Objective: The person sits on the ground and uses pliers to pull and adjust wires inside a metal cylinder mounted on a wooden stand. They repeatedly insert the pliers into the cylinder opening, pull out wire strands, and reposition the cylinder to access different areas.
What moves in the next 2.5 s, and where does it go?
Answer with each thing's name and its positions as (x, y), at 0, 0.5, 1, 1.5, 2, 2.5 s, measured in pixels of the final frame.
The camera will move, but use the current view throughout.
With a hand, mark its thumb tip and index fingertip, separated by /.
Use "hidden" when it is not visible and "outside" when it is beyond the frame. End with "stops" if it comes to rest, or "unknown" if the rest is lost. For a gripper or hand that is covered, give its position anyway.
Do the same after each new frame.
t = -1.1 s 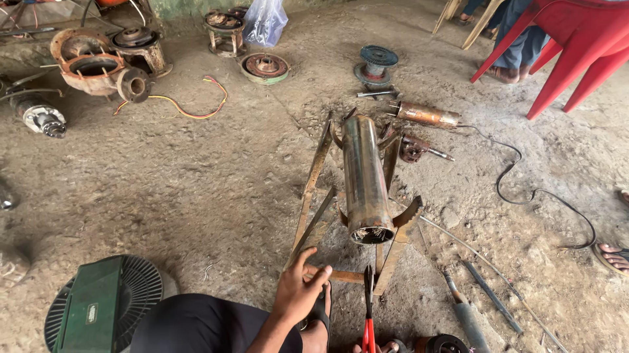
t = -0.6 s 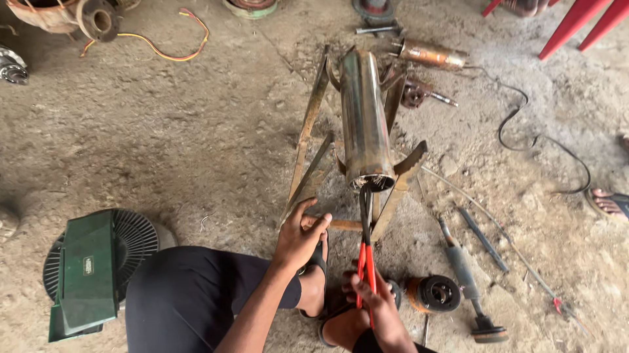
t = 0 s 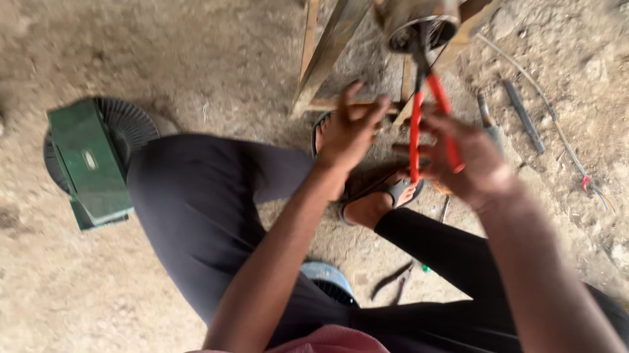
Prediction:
red-handled pliers: (428, 88) (429, 80) (423, 61) (431, 66) (429, 70) (424, 71)
left hand: (382, 101)/(357, 89) (384, 101)/(395, 105) (363, 93)/(387, 96) (357, 101)/(388, 99) (355, 104)/(374, 103) (365, 108)/(391, 108)
right hand: (429, 120)/(415, 118) (435, 78)/(412, 86) (433, 62)/(421, 44) (438, 79)/(434, 59) (421, 105)/(427, 63) (421, 105)/(422, 78)

